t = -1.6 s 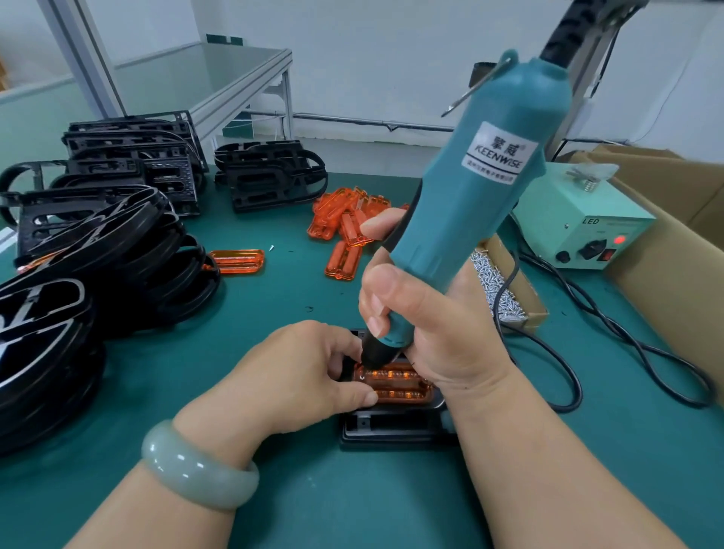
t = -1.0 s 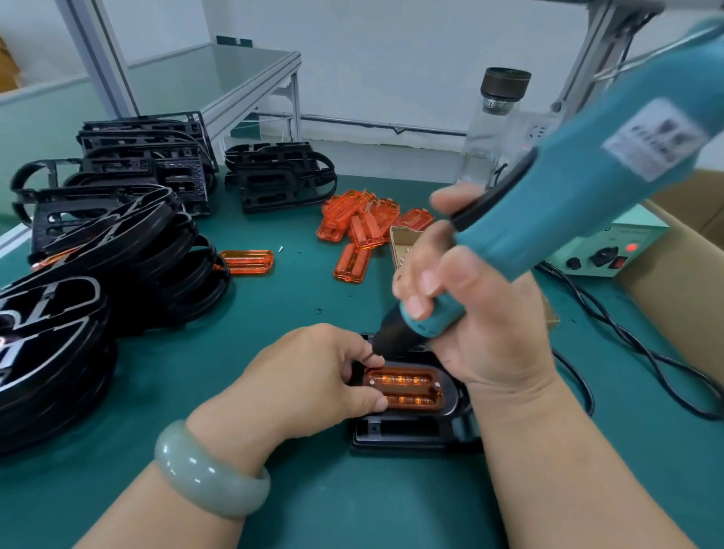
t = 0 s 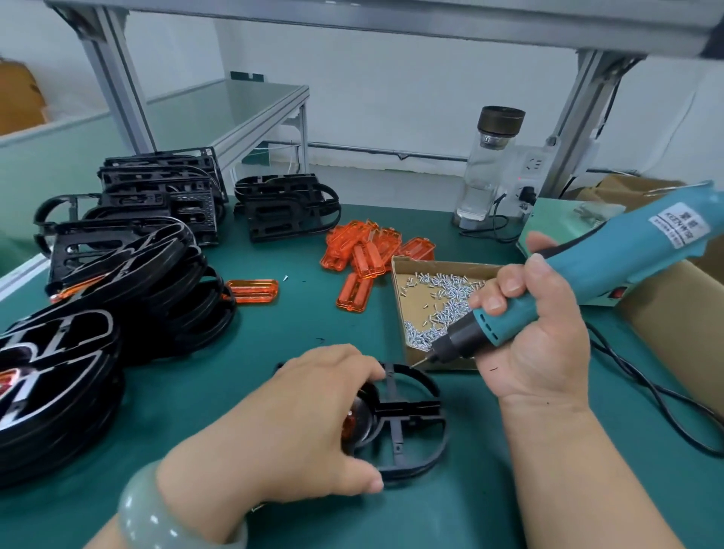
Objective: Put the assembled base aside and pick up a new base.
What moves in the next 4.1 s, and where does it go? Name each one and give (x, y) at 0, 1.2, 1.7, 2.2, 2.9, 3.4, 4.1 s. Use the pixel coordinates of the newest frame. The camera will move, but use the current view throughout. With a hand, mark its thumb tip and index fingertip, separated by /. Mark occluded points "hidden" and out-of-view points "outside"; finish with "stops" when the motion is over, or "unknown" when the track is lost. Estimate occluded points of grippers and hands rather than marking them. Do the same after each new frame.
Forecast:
teal electric screwdriver: (588, 269) (547, 278) (543, 280) (551, 283) (587, 282) (609, 292) (595, 289)
black plastic base with orange reflector: (356, 424) (259, 393) stops
black plastic base: (292, 216) (292, 216) (288, 204) (280, 235) (341, 217) (410, 408) (406, 417)
left hand: (391, 478)/(396, 363) (331, 243)/(320, 223) (279, 240)/(284, 212) (272, 261)/(280, 261) (338, 272)/(341, 255) (390, 439)/(414, 401) (415, 462)/(413, 398)
right hand: (521, 258)/(525, 240) (499, 274)/(496, 253) (495, 278)/(493, 252) (498, 274)/(497, 253) (536, 260)/(542, 249) (560, 258)/(576, 256) (537, 261)/(552, 252)

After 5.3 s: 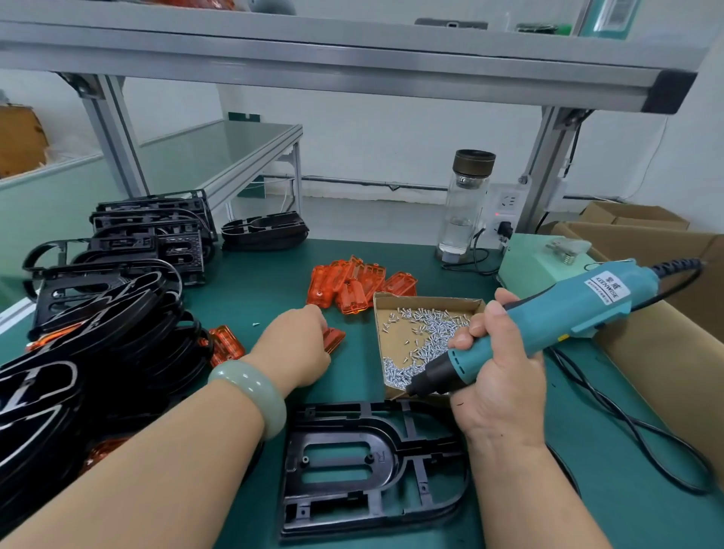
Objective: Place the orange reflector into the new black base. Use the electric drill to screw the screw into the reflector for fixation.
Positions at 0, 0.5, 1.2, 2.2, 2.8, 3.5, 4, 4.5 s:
orange reflector: (331, 340) (321, 316) (371, 395) (353, 383) (337, 456) (343, 461) (348, 459) (339, 465)
left hand: (322, 344)/(319, 320) (310, 314)/(338, 314) (343, 369)/(378, 380) (341, 387)/(353, 372) (340, 421)/(338, 426) (349, 445)/(355, 428) (352, 440)/(356, 434) (405, 349)/(393, 349)

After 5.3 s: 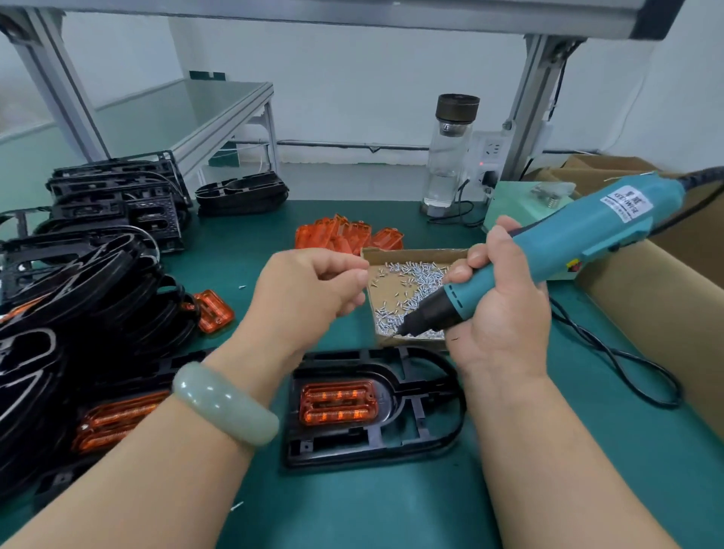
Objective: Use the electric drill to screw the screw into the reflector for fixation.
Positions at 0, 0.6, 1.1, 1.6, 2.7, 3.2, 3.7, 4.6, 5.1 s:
teal electric screwdriver: (546, 249) (525, 290) (525, 294) (527, 297) (546, 278) (517, 263) (507, 252) (438, 226) (447, 232)
small silver screw: hidden hidden (362, 360) (369, 353) (383, 371) (376, 387) (375, 393) hidden hidden
left hand: (364, 274)/(370, 270) (335, 339)/(334, 326) (348, 348)/(357, 359) (355, 347)/(360, 371) (355, 385)/(371, 382) (349, 386)/(360, 380) (349, 386)/(360, 378) stops
right hand: (484, 228)/(495, 224) (478, 259)/(482, 258) (487, 261)/(485, 257) (489, 265)/(492, 256) (487, 258)/(494, 252) (446, 264)/(454, 251) (432, 265)/(437, 249) (365, 278)/(365, 258) (362, 289)/(366, 261)

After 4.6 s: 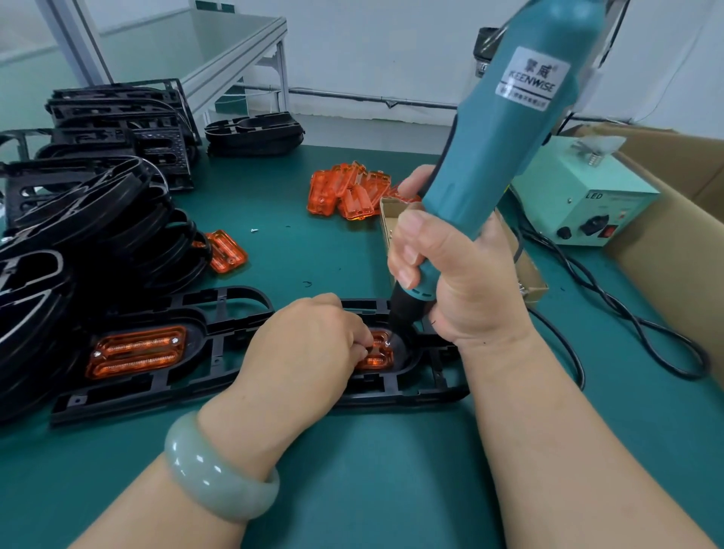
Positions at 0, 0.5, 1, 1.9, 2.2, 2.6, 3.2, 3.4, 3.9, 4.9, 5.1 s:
teal electric screwdriver: (486, 158) (498, 164) (532, 178) (555, 193) (552, 202) (542, 213) (565, 223) (581, 239) (567, 245) stops
left hand: (368, 331)/(379, 325) (369, 332)/(377, 324) (370, 332)/(378, 325) (374, 310)/(371, 323) (423, 245)/(412, 257) (421, 250)/(416, 261) (365, 280)/(389, 265) (359, 296)/(365, 289) (377, 282)/(388, 296) (386, 283)/(390, 324) (389, 283)/(393, 317)
right hand: (396, 217)/(398, 194) (394, 226)/(400, 196) (434, 224)/(424, 199) (493, 200)/(482, 187) (495, 201)/(483, 195) (484, 204)/(477, 201) (510, 199)/(509, 201) (547, 198)/(540, 209) (546, 199)/(543, 213) (537, 207)/(538, 211) (534, 206)/(535, 214)

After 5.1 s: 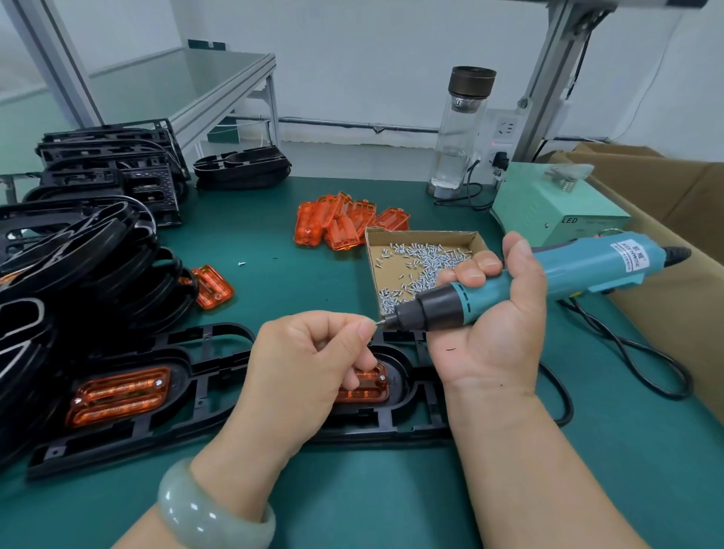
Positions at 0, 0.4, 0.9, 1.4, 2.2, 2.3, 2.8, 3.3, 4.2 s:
teal electric screwdriver: (540, 277) (551, 277) (545, 261) (519, 246) (498, 227) (482, 227) (437, 208) (446, 213) (476, 227)
black plastic base: (379, 389) (379, 389) (398, 394) (409, 399) stops
orange reflector: (360, 386) (360, 386) (373, 387) (387, 390) stops
small silver screw: (381, 380) (381, 380) (404, 385) (421, 386) hidden hidden hidden hidden hidden
small silver screw: (376, 324) (371, 325) (373, 349) (361, 375) hidden hidden hidden hidden hidden
left hand: (371, 317)/(376, 352) (329, 324)/(338, 308) (370, 379)/(355, 348) (398, 431)/(372, 342) (394, 436)/(374, 352) (397, 431)/(372, 353) (389, 432)/(348, 396) (395, 425)/(358, 391) (391, 413)/(366, 354)
right hand: (508, 238)/(509, 246) (523, 232)/(524, 247) (494, 229)/(499, 239) (452, 242)/(458, 231) (411, 251)/(418, 232) (398, 249)/(403, 228) (345, 275)/(358, 247) (357, 279)/(361, 243) (386, 271)/(385, 240)

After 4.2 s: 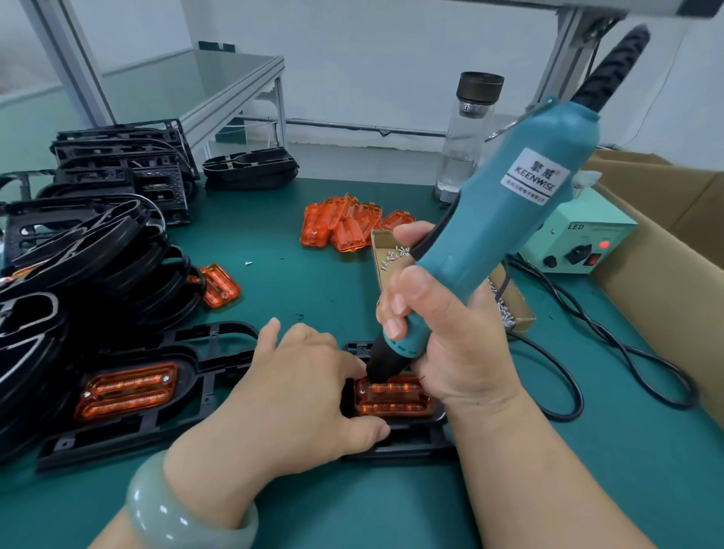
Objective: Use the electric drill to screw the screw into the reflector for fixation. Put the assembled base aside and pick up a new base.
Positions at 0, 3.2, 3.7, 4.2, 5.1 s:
teal electric screwdriver: (484, 232) (566, 270) (547, 272) hidden hidden
black plastic base: (409, 405) hidden (221, 386) stops
orange reflector: (393, 395) hidden (169, 365) hidden hidden
right hand: (394, 273)/(394, 243) (529, 235)/(526, 229) (514, 245)/(511, 235) unknown

